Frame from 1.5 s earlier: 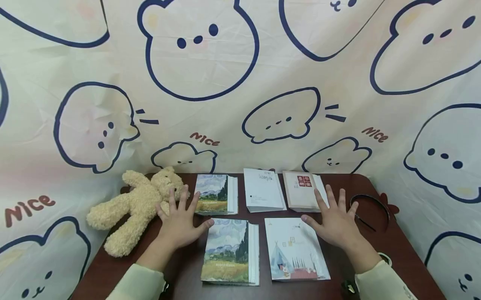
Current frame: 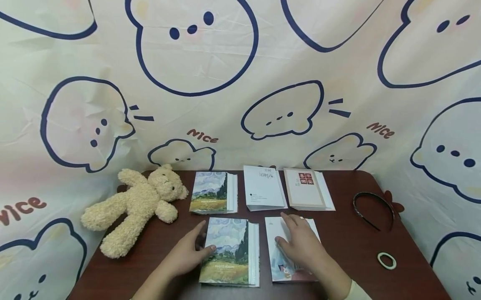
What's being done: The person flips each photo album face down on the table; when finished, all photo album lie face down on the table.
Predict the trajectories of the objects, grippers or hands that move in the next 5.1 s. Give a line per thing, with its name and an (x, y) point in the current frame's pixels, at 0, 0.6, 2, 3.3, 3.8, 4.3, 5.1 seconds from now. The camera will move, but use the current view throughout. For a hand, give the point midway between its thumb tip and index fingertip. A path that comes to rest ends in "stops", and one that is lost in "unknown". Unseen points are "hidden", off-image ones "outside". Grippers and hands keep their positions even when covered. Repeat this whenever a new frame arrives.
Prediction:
landscape painting photo album: (228, 252) (229, 251) (224, 250) (218, 246) (217, 247) (221, 247) (238, 249)
left hand: (205, 233) (207, 237) (199, 234) (201, 225) (207, 227) (212, 225) (228, 228)
right hand: (274, 225) (252, 237) (230, 252) (219, 251) (216, 249) (224, 237) (240, 231)

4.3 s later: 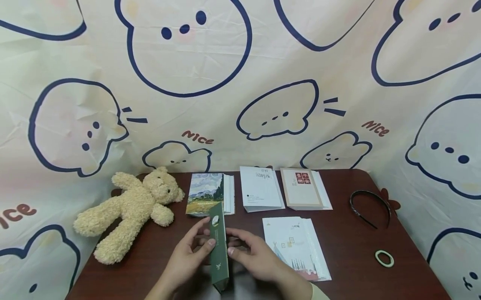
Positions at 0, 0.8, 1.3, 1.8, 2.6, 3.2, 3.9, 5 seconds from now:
landscape painting photo album: (219, 250) (235, 251) (238, 250) (235, 250) (228, 250) (222, 251) (222, 251) (218, 252)
left hand: (209, 227) (225, 230) (234, 240) (232, 246) (225, 249) (222, 251) (228, 246) (261, 244)
right hand: (221, 240) (237, 233) (247, 234) (250, 237) (242, 245) (239, 248) (242, 246) (282, 241)

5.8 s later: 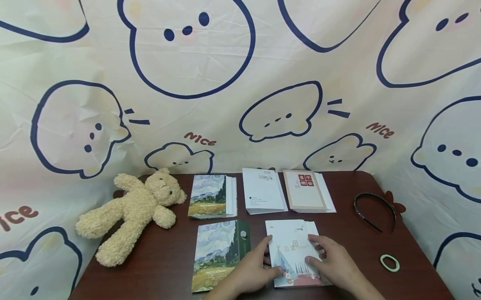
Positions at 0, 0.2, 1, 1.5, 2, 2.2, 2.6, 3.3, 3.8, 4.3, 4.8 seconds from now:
white and blue illustrated photo album: (296, 253) (296, 252) (289, 253) (285, 251) (281, 249) (278, 248) (276, 246) (272, 244) (268, 243) (271, 243) (278, 242)
left hand: (273, 252) (273, 252) (266, 250) (260, 243) (254, 235) (252, 235) (254, 236) (257, 234) (259, 233) (262, 232) (266, 234)
right hand: (301, 249) (301, 250) (295, 250) (290, 249) (283, 247) (281, 245) (279, 245) (273, 243) (269, 244) (269, 240) (281, 228)

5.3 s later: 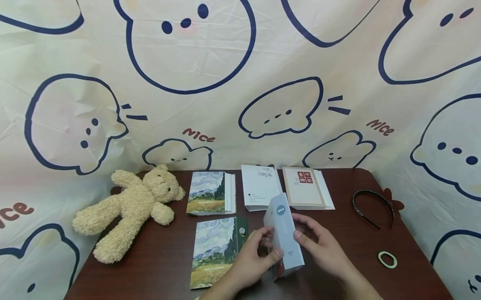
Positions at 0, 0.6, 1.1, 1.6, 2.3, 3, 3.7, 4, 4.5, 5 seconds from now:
white and blue illustrated photo album: (282, 238) (288, 239) (295, 240) (299, 243) (297, 246) (291, 249) (286, 248) stops
left hand: (273, 237) (279, 248) (280, 256) (282, 259) (280, 259) (276, 259) (270, 254) (273, 248) (279, 231) (282, 217)
right hand: (287, 224) (296, 225) (307, 227) (315, 231) (315, 239) (309, 245) (302, 244) (303, 238) (308, 221) (314, 207)

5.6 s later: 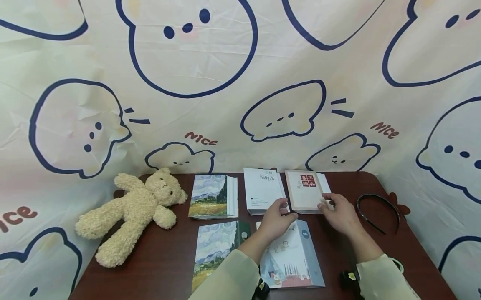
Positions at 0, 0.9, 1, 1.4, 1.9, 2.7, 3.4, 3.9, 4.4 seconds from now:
beige photo album with red characters: (310, 193) (309, 192) (309, 192) (307, 191) (304, 190) (300, 187) (297, 185) (294, 183) (292, 183)
left hand: (287, 206) (292, 203) (292, 203) (292, 202) (289, 201) (286, 198) (287, 194) stops
right hand: (317, 200) (313, 196) (312, 197) (312, 198) (310, 197) (304, 195) (300, 193) (297, 192) (294, 192)

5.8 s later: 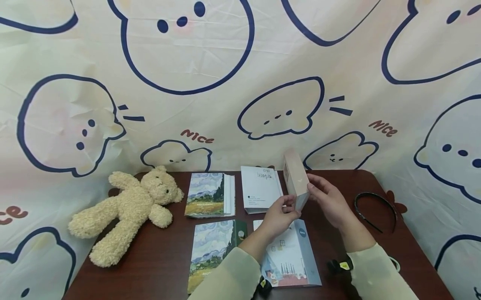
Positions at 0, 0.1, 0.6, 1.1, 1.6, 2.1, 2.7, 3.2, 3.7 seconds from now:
beige photo album with red characters: (295, 179) (296, 179) (303, 180) (307, 182) (310, 186) (307, 188) stops
left hand: (293, 203) (294, 205) (298, 209) (300, 211) (302, 213) (303, 216) (303, 216) (303, 213) (290, 206)
right hand: (302, 180) (303, 180) (310, 181) (319, 184) (328, 189) (328, 194) (327, 200) (326, 200) (310, 192)

